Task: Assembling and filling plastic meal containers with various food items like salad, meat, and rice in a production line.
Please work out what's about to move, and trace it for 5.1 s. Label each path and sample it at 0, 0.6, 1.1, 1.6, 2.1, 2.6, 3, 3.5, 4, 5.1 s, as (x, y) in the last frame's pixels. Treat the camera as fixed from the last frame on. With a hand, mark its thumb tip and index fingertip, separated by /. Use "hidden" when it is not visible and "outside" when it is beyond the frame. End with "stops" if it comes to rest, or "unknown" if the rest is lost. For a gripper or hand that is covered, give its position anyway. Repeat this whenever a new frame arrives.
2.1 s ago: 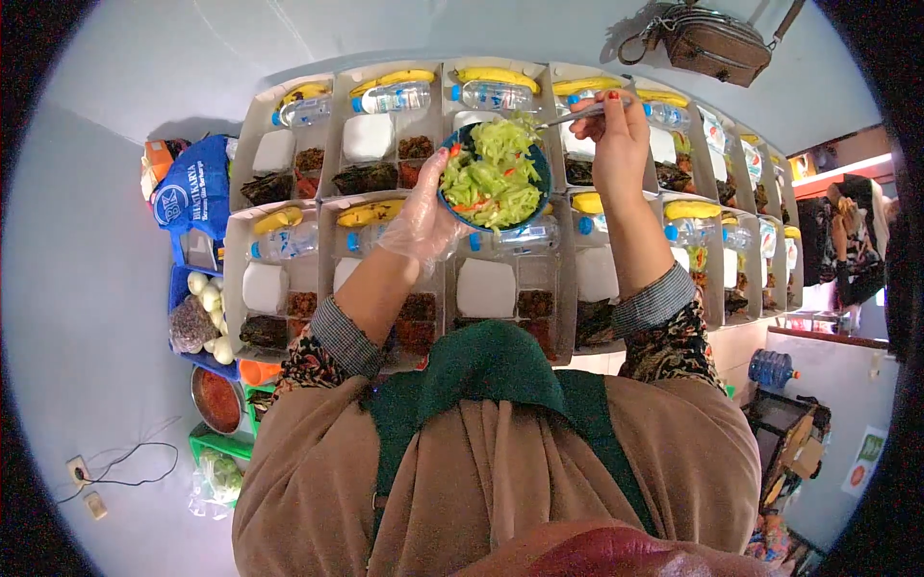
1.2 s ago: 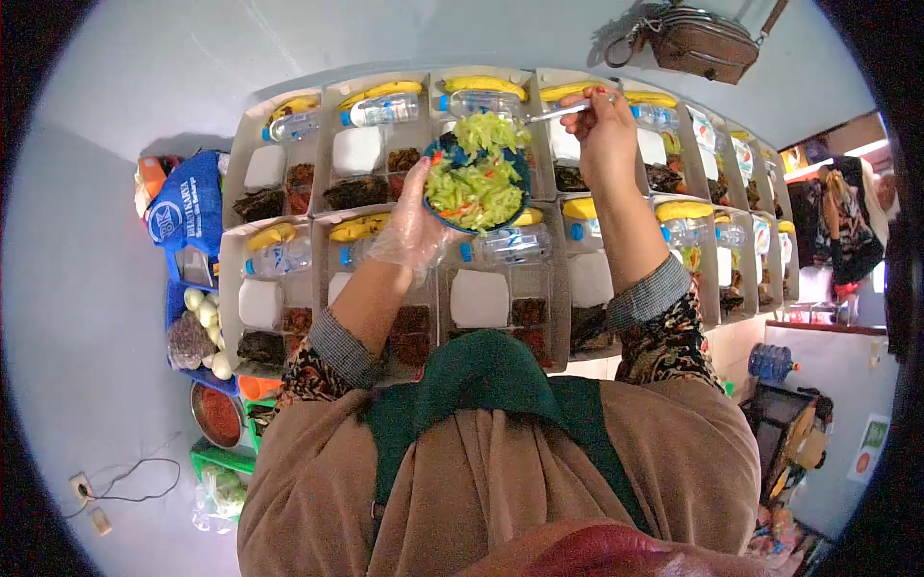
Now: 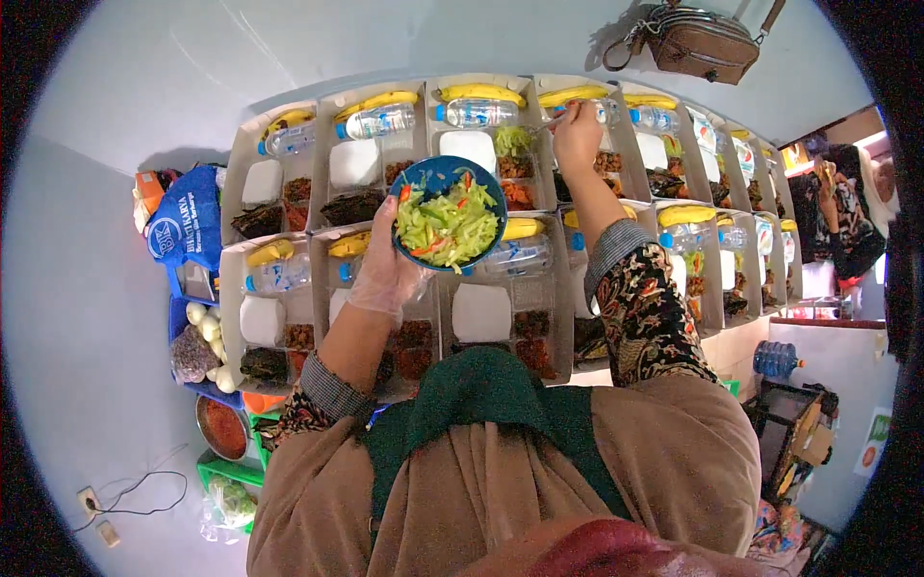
metal spoon: (547, 125) (546, 129) (541, 122) (546, 109) (528, 117) (519, 132) (520, 133) (520, 135) (521, 136) (534, 127)
right hand: (574, 104)/(573, 106) (567, 105)/(567, 106) (551, 110)/(552, 104) (564, 90)/(562, 93) (535, 105)/(537, 101) (526, 123)/(530, 121) (513, 139)/(521, 129) (519, 130)/(522, 129) stops

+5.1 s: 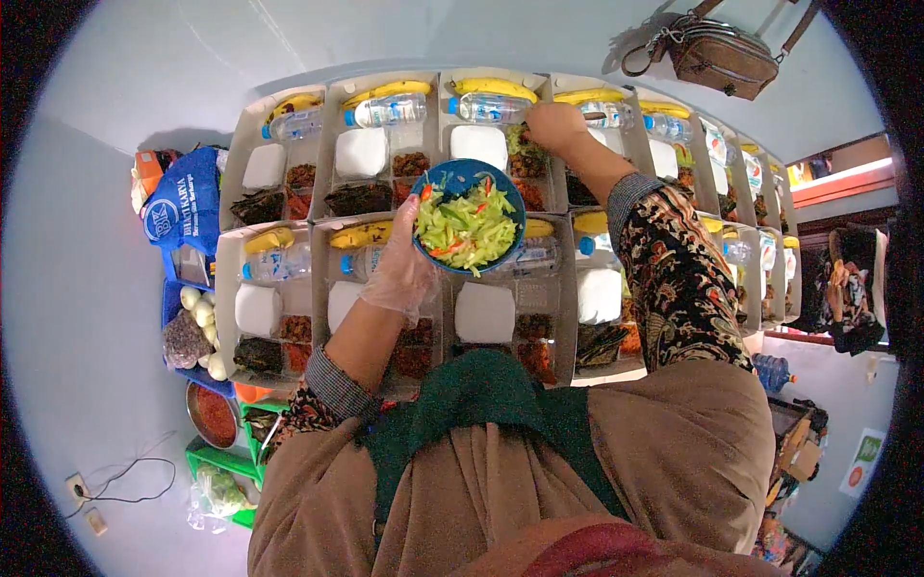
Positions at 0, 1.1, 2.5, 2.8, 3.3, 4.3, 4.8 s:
blue bowl of green salad: (466, 216) (508, 175) (488, 181) (440, 197) (405, 220) (416, 225) (421, 226)
metal spoon: (549, 125) (525, 139) (582, 107) (568, 119) (559, 117) (556, 136) (555, 137)
left hand: (412, 193)/(451, 190) (455, 149)/(494, 148) (427, 160)/(475, 159) (381, 185)/(424, 176) (338, 216)/(381, 199) (349, 219)/(390, 205) (356, 217)/(396, 203)
right hand: (535, 123)/(539, 123) (550, 161)/(534, 133) (649, 99)/(633, 103) (612, 106)/(601, 106) (594, 106)/(587, 96) (591, 124)/(583, 120) (582, 127)/(576, 125)

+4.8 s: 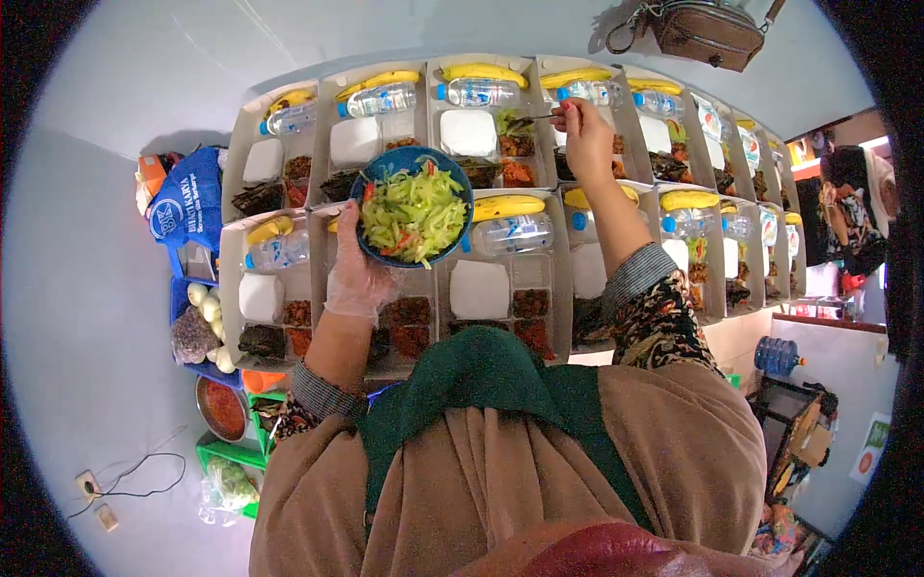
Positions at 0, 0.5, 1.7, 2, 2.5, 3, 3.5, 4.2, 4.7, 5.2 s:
blue bowl of green salad: (411, 206) (415, 209) (416, 216) (417, 215) (417, 214) (418, 215) (418, 216) (465, 179) (475, 184) (481, 188)
metal spoon: (541, 117) (543, 118) (540, 114) (544, 103) (528, 112) (536, 106) (532, 116) (493, 141) (536, 120) (528, 140)
right hand: (568, 105)/(563, 103) (562, 110)/(560, 109) (552, 115)/(553, 107) (559, 101)/(560, 99) (534, 112)/(534, 102) (550, 103)/(549, 97) (549, 106)/(548, 104) (525, 116)/(515, 100) (595, 79)/(570, 90) (587, 91)/(565, 109)

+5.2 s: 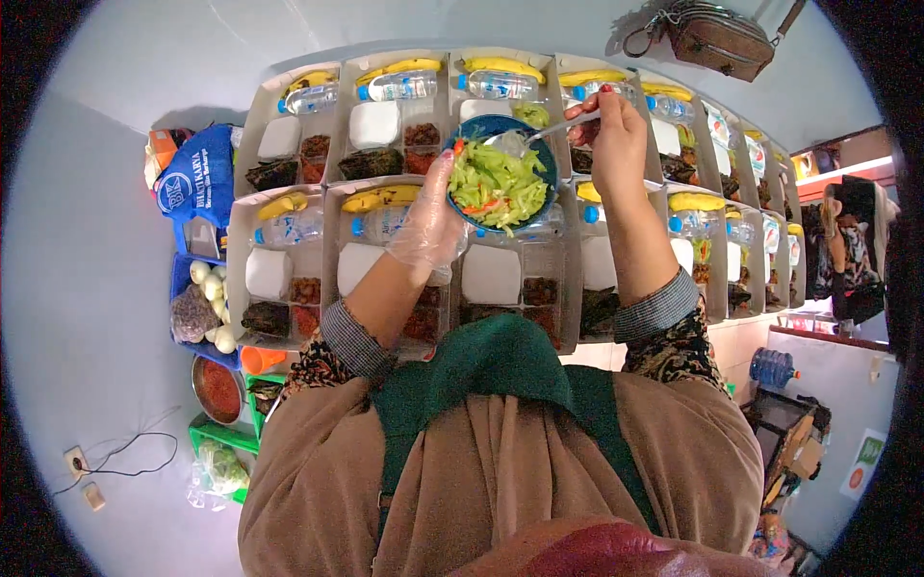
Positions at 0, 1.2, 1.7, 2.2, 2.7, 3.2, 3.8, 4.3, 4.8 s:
blue bowl of green salad: (501, 173) (486, 162) (461, 182) (447, 189) stops
metal spoon: (549, 130) (575, 101) (581, 99) (568, 99) (568, 107) (565, 108) (559, 113) (563, 112) (556, 101)
left hand: (447, 149)/(481, 147) (434, 141)/(471, 140) (404, 163)/(439, 156) (386, 173)/(423, 167) (389, 176)/(426, 170) (387, 179)/(423, 173) stops
right hand: (608, 88)/(585, 103) (631, 76)/(613, 87) (625, 86)/(610, 89) (603, 86)/(588, 90) (600, 91)/(588, 95) (590, 97)/(583, 101) (581, 101)/(575, 106) (585, 103)/(579, 106) (577, 96)/(572, 96)

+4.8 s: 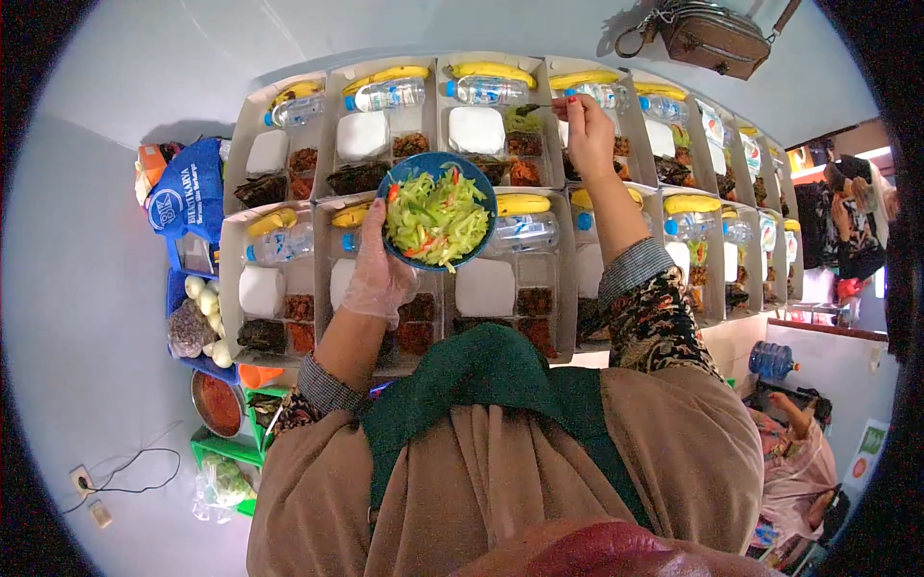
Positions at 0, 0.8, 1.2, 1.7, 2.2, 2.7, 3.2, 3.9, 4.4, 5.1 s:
blue bowl of green salad: (437, 209) (465, 171) (475, 183) (475, 182) (472, 178) (438, 203) (436, 206) stops
metal spoon: (547, 105) (516, 131) (490, 137) (507, 136) (539, 112) (567, 109) (557, 94) (549, 108) (546, 110) (554, 106)
left hand: (380, 200)/(411, 190) (406, 156)/(442, 149) (421, 161)/(457, 154) (418, 158)/(455, 152) (416, 154)/(457, 151) (378, 188)/(418, 180) stops
right hand: (568, 100)/(564, 100) (584, 73)/(560, 88) (547, 81)/(529, 101) (570, 100)/(550, 110) (607, 83)/(587, 94) (608, 84)/(597, 93) (571, 72)/(572, 71) (572, 89)/(569, 87) (565, 87)/(561, 86) (578, 82)/(574, 84)

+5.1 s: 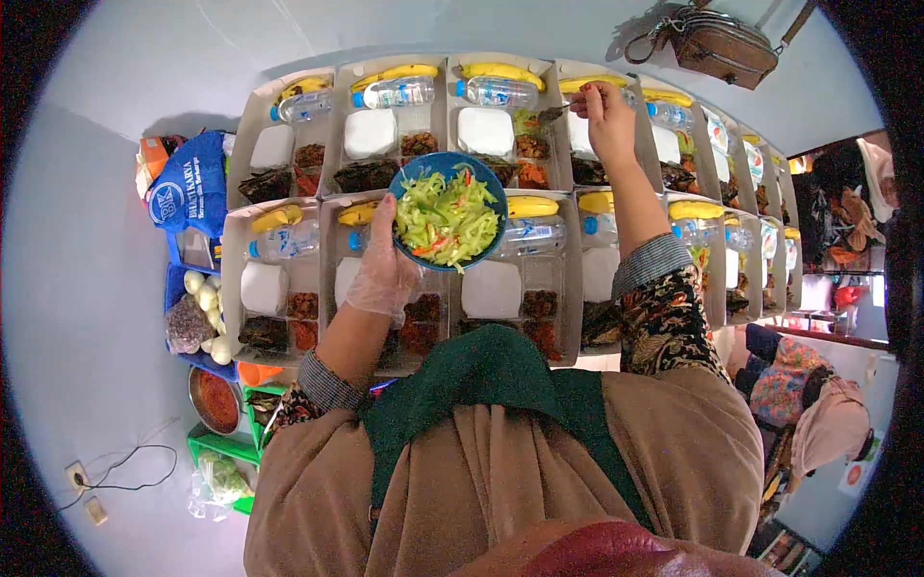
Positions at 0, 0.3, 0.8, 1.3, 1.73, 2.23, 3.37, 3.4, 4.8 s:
blue bowl of green salad: (448, 211) (450, 211) (448, 212) (448, 211) (446, 212) (449, 214) (447, 217) (447, 216) (662, 248)
metal spoon: (563, 110) (548, 118) (544, 116) (545, 117) (556, 111) (562, 130) (555, 125) (556, 125) (717, 216)
left hand: (388, 191)/(427, 187) (390, 192)/(428, 187) (388, 196)/(422, 190) (388, 192)/(424, 187) (387, 196)/(425, 189) (387, 198)/(425, 193) (386, 200)/(422, 194) (386, 200)/(422, 194) (637, 222)/(653, 216)
right hand: (588, 86)/(584, 88) (568, 98)/(566, 100) (566, 99)/(566, 99) (558, 100)/(558, 100) (573, 100)/(571, 101) (576, 119)/(574, 119) (571, 116)/(570, 118) (571, 116)/(570, 118) (755, 199)/(738, 198)

